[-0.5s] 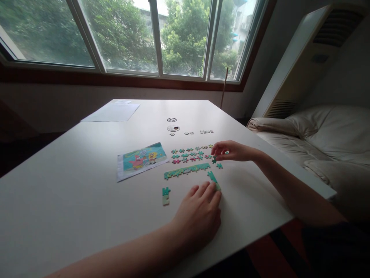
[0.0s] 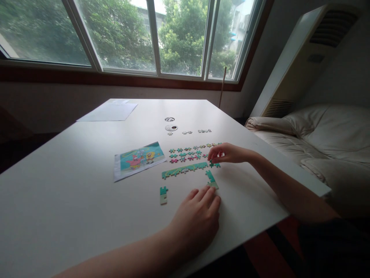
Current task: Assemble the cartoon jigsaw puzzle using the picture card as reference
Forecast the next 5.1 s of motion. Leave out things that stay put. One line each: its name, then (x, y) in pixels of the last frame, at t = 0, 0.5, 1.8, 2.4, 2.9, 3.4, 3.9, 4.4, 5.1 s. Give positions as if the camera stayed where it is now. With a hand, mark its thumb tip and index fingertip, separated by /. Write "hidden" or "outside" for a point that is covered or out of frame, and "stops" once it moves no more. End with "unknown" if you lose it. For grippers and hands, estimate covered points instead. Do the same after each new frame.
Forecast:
teal edge puzzle piece: (183, 154) (183, 154) (183, 154) (183, 154) (183, 154) (183, 154) (183, 154) (183, 154) (180, 165)
left hand: (213, 213)/(220, 203) (213, 213)/(220, 202) (214, 213)/(221, 208) (214, 212)/(220, 207) (213, 213)/(220, 205) (214, 214)/(220, 207) (172, 183)/(177, 182) (160, 176)/(162, 177) (170, 170)/(172, 172)
right hand: (212, 163)/(209, 162) (209, 166)/(205, 166) (206, 165)/(204, 165) (206, 165)/(204, 165) (207, 170)/(205, 166) (212, 181)/(204, 166) (198, 158)/(197, 158) (186, 157)/(186, 154) (182, 167)/(183, 162)

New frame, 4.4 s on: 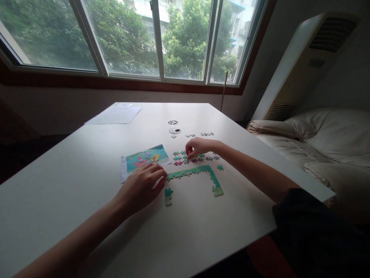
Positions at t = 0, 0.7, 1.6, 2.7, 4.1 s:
teal edge puzzle piece: (187, 157) (184, 167) (181, 168) (200, 142) (197, 140)
left hand: (165, 177)/(167, 179) (175, 172)/(176, 174) (179, 170)/(179, 175) (163, 173)/(163, 173) (157, 186)/(160, 184)
right hand: (189, 160)/(189, 157) (187, 169)/(187, 165) (187, 169)/(187, 167) (204, 143)/(204, 144) (220, 170)/(218, 166)

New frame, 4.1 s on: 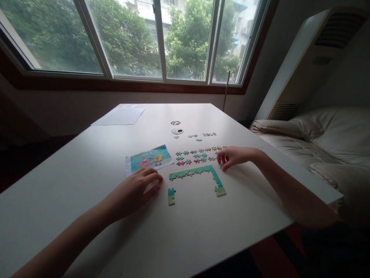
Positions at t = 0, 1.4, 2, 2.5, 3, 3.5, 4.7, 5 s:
teal puzzle piece: (223, 167) (185, 183) (178, 184) (179, 180) (180, 174) (173, 182) stops
left hand: (160, 186)/(164, 183) (174, 189)/(176, 188) (175, 184)/(175, 189) (174, 182)/(174, 186) (164, 176)/(164, 179) (166, 183)/(169, 186) stops
right hand: (223, 170)/(221, 166) (187, 187)/(188, 181) (181, 184)/(182, 182) (186, 181)/(185, 180) (186, 174)/(185, 174) (178, 181)/(178, 182) (177, 181)/(175, 181) (178, 181)/(174, 181)

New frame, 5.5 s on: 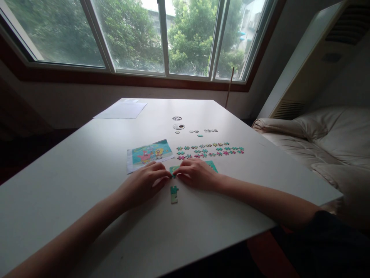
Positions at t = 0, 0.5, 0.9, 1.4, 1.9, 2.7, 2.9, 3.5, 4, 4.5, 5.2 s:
teal edge puzzle piece: (201, 136) (201, 136) (201, 136) (201, 136) (201, 136) (200, 137) (199, 136) (182, 168) (176, 181) stops
left hand: (168, 178)/(172, 179) (167, 180)/(175, 178) (169, 182)/(177, 179) (172, 183)/(180, 179) (175, 198)/(176, 168) (177, 198)/(174, 168) (177, 198)/(173, 168) (179, 197)/(174, 167) stops
right hand: (179, 175)/(174, 176) (212, 165)/(210, 164) (221, 180)/(211, 163) (224, 179)/(212, 162) (213, 154)/(210, 151) (199, 140)/(200, 138) (200, 141)/(199, 138) (186, 169)/(184, 168) (177, 179)/(177, 181) (177, 178)/(178, 180) (183, 170)/(179, 170)

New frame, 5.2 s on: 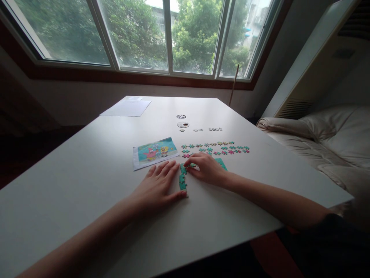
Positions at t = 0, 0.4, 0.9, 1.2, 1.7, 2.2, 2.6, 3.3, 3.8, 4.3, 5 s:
left hand: (185, 193)/(179, 165) (187, 192)/(181, 165) (182, 187)/(184, 180) (181, 186)/(183, 180) (185, 192)/(185, 183) (182, 191)/(187, 183) (183, 194)/(188, 184) (183, 193)/(187, 183) (182, 195)/(185, 188) (182, 197)/(187, 195) (181, 192)/(185, 192)
right hand: (188, 168)/(184, 168) (187, 169)/(184, 169) (188, 169)/(184, 171) (188, 169)/(184, 170) (188, 170)/(184, 171) (228, 184)/(209, 157) (227, 187)/(212, 160) stops

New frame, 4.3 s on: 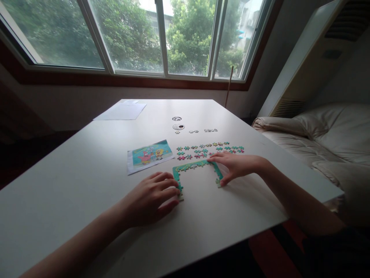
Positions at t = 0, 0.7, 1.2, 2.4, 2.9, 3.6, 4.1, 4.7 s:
left hand: (177, 200)/(182, 198) (176, 195)/(180, 195) (174, 190)/(178, 191) stops

